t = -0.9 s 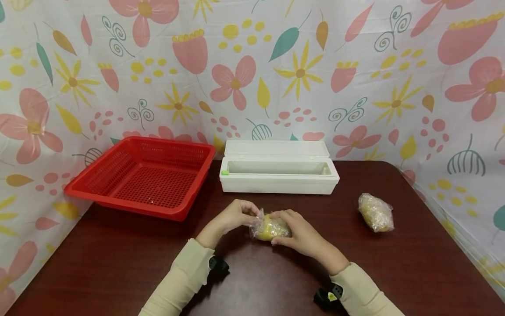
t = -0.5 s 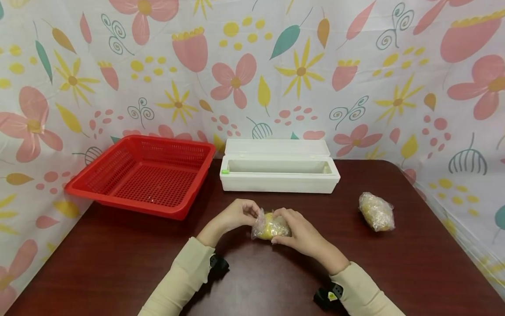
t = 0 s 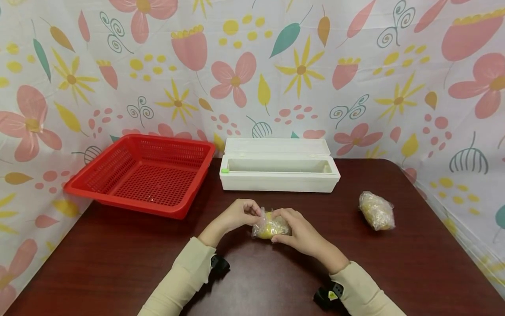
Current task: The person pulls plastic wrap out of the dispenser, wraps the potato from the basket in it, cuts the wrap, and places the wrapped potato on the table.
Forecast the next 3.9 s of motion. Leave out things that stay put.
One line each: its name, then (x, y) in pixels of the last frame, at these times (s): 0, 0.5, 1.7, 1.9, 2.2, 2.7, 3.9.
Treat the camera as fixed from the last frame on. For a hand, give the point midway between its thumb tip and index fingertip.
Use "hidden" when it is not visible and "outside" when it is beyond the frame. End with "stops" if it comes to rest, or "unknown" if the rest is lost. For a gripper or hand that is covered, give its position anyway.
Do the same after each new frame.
left hand: (269, 219) (270, 217) (271, 217) (272, 217) (273, 217) (274, 220) (281, 222)

